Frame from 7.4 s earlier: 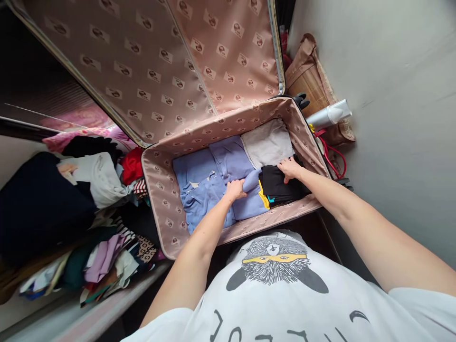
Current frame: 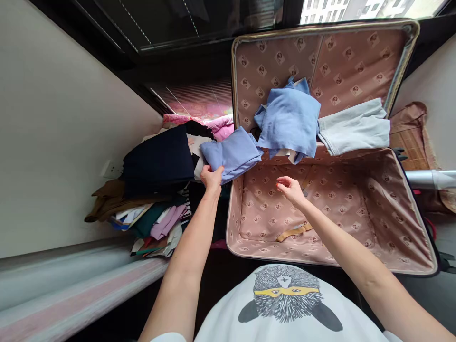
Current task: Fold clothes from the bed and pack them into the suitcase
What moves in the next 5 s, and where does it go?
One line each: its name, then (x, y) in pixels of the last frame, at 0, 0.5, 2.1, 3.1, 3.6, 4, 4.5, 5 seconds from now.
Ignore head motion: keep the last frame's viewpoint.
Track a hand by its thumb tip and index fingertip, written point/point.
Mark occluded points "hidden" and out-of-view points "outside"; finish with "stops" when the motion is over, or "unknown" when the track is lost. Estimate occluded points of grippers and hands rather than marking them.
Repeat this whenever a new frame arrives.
periwinkle folded garment: (237, 155) (281, 221) (260, 218) stops
periwinkle folded garment: (211, 154) (211, 154) (226, 161) (273, 181) (265, 177) (267, 178) (279, 170) (279, 170)
left hand: (223, 167)/(216, 168) (252, 203)/(255, 187) (214, 174)/(217, 180) (261, 192)/(258, 185) (266, 187)/(268, 176) (253, 169)/(250, 164) (260, 169)/(259, 166) (259, 155)/(259, 150)
right hand: (278, 185)/(276, 182) (290, 228)/(288, 194) unknown

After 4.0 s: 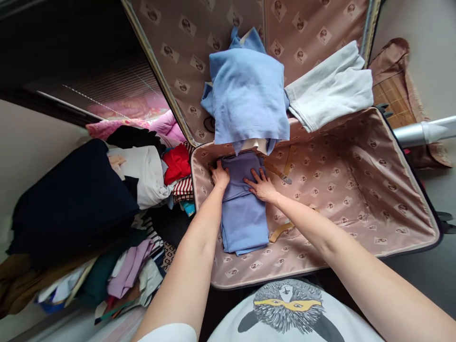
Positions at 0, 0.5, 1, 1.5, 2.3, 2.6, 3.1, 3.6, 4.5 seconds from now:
blue folded top: (249, 98) (248, 95) (250, 98) (345, 192) (290, 169) (290, 170) (337, 183) stops
blue top with white label: (249, 40) (249, 40) (249, 40) (249, 40) (249, 40) (249, 40) (248, 87) (252, 145) (292, 211)
left hand: (225, 167)/(220, 161) (228, 168)/(228, 164) (218, 155)/(217, 147) (252, 189)/(241, 170) (282, 182)/(272, 165) (281, 175)/(273, 162) (256, 108)/(254, 116) (238, 154)/(237, 157) (270, 229)/(264, 215)
right hand: (249, 188)/(244, 179) (273, 113)/(270, 101) (270, 79)/(272, 65) (355, 194)/(355, 184) (287, 181)/(283, 168) (288, 181)/(285, 167) (283, 162)/(279, 153) (290, 130)/(268, 140) (311, 220)/(312, 198)

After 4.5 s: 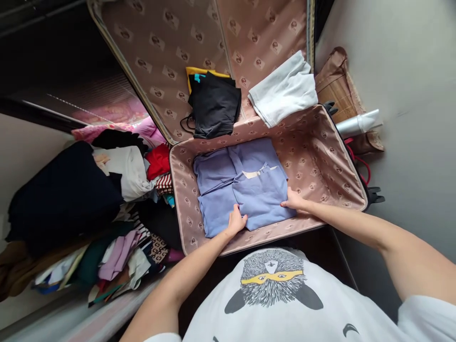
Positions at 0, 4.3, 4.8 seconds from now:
blue top with white label: (262, 197) (234, 214) (234, 214)
dark grey folded garment: hidden (160, 222) (171, 213)
left hand: (245, 215)/(241, 203) (193, 224)/(187, 219) (171, 221)/(167, 225)
right hand: (281, 204)/(284, 186) (170, 230)/(171, 227) (185, 216)/(186, 214)

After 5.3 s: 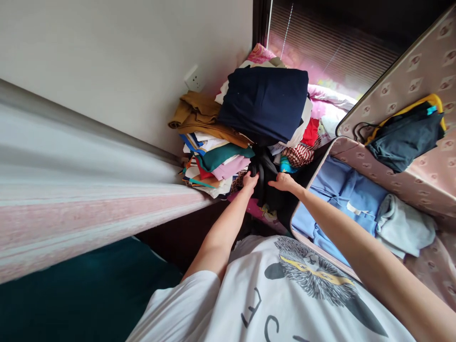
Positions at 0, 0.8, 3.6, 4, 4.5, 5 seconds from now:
dark grey folded garment: (264, 169) (265, 168) (405, 264) (412, 267) (397, 267) (400, 271)
left hand: (261, 172)/(256, 170) (257, 177)/(255, 175) (372, 263)/(366, 253) (381, 268)/(394, 247) (372, 260)/(378, 247) (292, 180)/(292, 168)
right hand: (269, 182)/(277, 180) (271, 171)/(281, 166) (414, 292)/(415, 276) (378, 276)/(390, 246) (368, 272)/(373, 245) (374, 255)/(373, 252)

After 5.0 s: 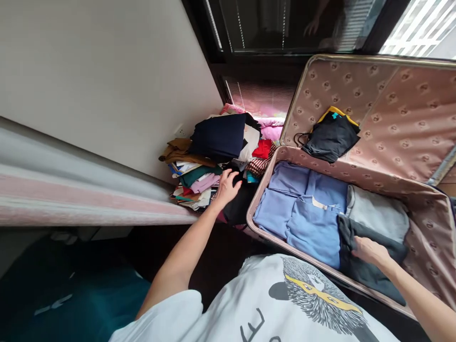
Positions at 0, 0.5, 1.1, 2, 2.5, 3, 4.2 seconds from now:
black drawstring shorts with teal tag: (331, 137) (331, 137) (331, 137) (331, 137) (330, 139) (329, 140) (331, 192)
dark grey folded garment: (372, 258) (363, 252) stops
left hand: (241, 183)/(241, 174) (225, 164)/(227, 143) (224, 154)/(225, 138) (235, 158)/(240, 139) (233, 171)/(235, 156) (242, 184)/(246, 180) (319, 137)/(320, 135)
right hand: (354, 250)/(354, 248) (292, 215)/(293, 206) (287, 221)/(289, 213) (293, 197)/(296, 191) unknown

